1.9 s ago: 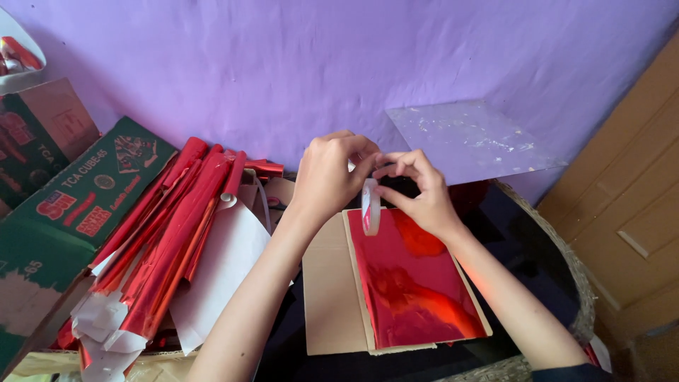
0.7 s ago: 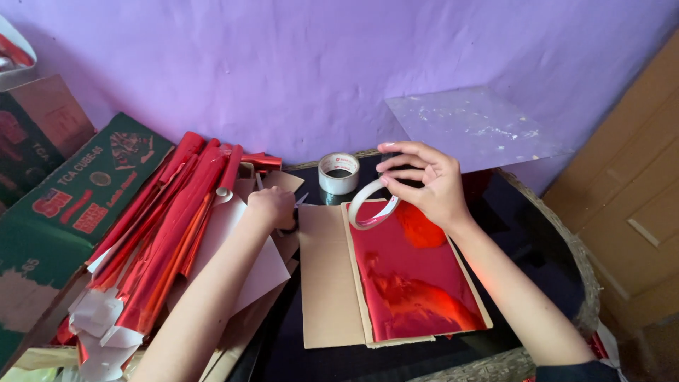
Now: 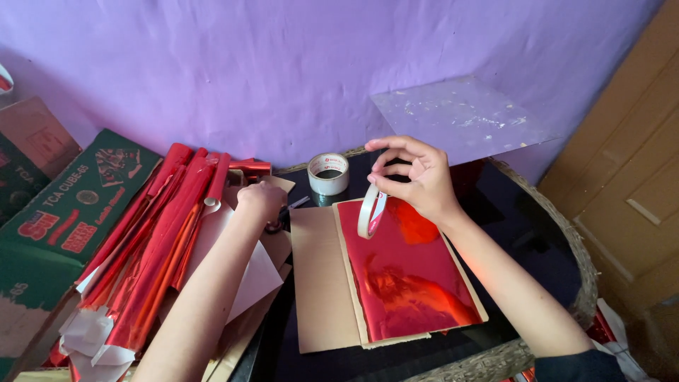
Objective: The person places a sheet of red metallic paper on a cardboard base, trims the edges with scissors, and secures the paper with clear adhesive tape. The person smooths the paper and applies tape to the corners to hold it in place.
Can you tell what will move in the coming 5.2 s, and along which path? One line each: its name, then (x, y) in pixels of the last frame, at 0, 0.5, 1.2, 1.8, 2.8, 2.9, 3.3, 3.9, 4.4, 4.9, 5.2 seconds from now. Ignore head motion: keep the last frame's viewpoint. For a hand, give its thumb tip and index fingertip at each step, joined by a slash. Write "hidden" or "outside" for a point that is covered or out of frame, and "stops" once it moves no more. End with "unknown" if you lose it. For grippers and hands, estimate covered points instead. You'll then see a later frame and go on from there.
thin clear tape roll: (372, 210) (368, 209) (359, 219) (358, 219) (356, 238) (356, 238) (356, 238) (351, 224) (297, 220) stops
scissors: (283, 214) (279, 189) (317, 181) (300, 178) (281, 189) (280, 189) (267, 212) stops
left hand: (269, 222)/(279, 204) (274, 199)/(269, 177) (318, 199)/(327, 169) (296, 196)/(300, 170) (281, 223)/(274, 197) (278, 225)/(271, 200) (271, 185)/(271, 187) (349, 248)/(349, 234) (340, 209)/(340, 191) (335, 201)/(338, 197) (361, 276)/(352, 205)
right hand: (368, 181)/(370, 144) (368, 182)/(367, 143) (361, 194)/(352, 163) (362, 192)/(358, 151) (373, 168)/(372, 138) (368, 181)/(358, 153) (378, 202)/(349, 171) (390, 195)/(355, 160) (383, 197)/(348, 161) (384, 221)/(360, 173) (392, 234)/(368, 179)

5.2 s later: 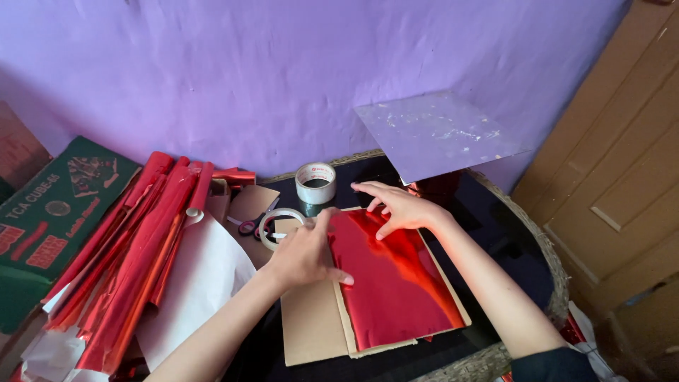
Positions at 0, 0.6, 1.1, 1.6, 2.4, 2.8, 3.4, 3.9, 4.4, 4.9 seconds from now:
left hand: (350, 285)/(339, 214) (352, 290)/(339, 214) (351, 287)/(338, 214) (351, 287)/(338, 215) (351, 287)/(338, 215) (353, 284)/(340, 206) (324, 209)/(323, 210) (324, 215)/(321, 210) (316, 211)/(308, 196) (328, 218)/(319, 210)
right hand: (379, 242)/(355, 187) (380, 243)/(358, 188) (385, 229)/(362, 184) (385, 235)/(364, 185) (375, 246)/(352, 193) (356, 245)/(339, 191) stops

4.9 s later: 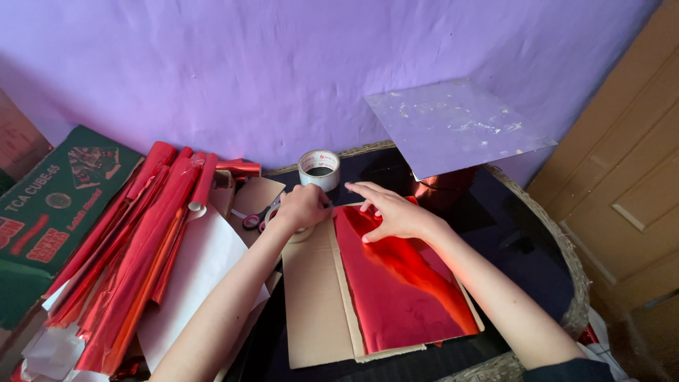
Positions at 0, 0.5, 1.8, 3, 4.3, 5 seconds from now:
left hand: (335, 212)/(326, 204) (332, 209)/(331, 211) (331, 208)/(321, 193) (327, 210)/(329, 211) (344, 195)/(343, 188) (345, 189)/(349, 185)

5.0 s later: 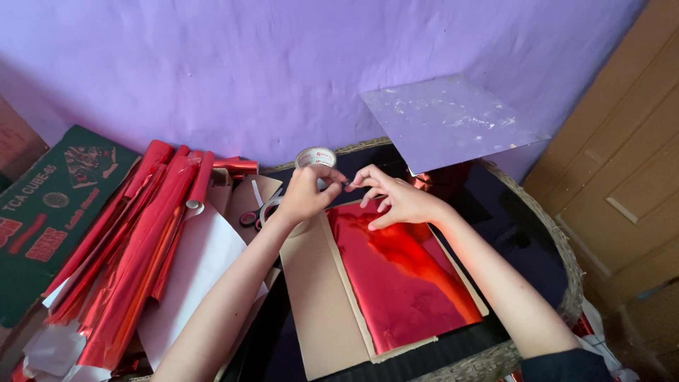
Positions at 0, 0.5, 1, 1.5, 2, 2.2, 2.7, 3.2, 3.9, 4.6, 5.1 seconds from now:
red metallic paper sheet: (399, 274) (398, 274) (403, 268) (402, 271) (403, 270) (403, 269) (398, 272) (407, 268) (413, 252) (406, 238) (391, 235)
left hand: (342, 185)/(345, 181) (343, 183)/(344, 182) (384, 202)/(379, 184) (376, 197)/(377, 178) (335, 209)/(338, 188) (335, 216)/(342, 187) (335, 210)/(353, 182) (338, 206)/(353, 180) (332, 242)/(363, 184) (333, 214)/(350, 161) (327, 205)/(347, 162)
right hand: (369, 230)/(356, 185) (381, 200)/(370, 184) (408, 206)/(407, 191) (408, 207)/(405, 192) (408, 207)/(403, 191) (406, 208)/(402, 191) (405, 211)/(402, 193) (403, 212)/(408, 201) (406, 194)/(407, 197) (420, 194)/(408, 191) (418, 193)/(405, 189)

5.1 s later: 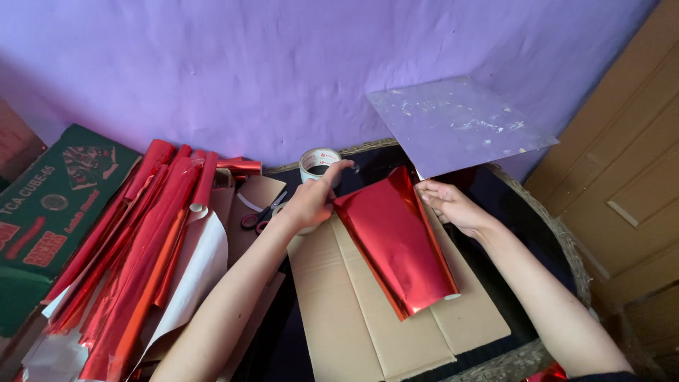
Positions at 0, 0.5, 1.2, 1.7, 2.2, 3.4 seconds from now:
red metallic paper sheet: (395, 240) (386, 235) (384, 235) (414, 260) (435, 269) (425, 281)
flat cardboard base: (380, 294) (380, 294) (389, 310) (385, 296) stops
left hand: (330, 208)/(351, 164) (328, 206)/(347, 169) (330, 189)/(344, 145) (339, 207)/(364, 161) (347, 224)/(368, 182) (350, 227)/(351, 195)
right hand: (422, 197)/(410, 192) (423, 198)/(410, 189) (416, 204)/(410, 192) (419, 214)/(422, 214) (425, 220)/(432, 221) (426, 215)/(423, 201)

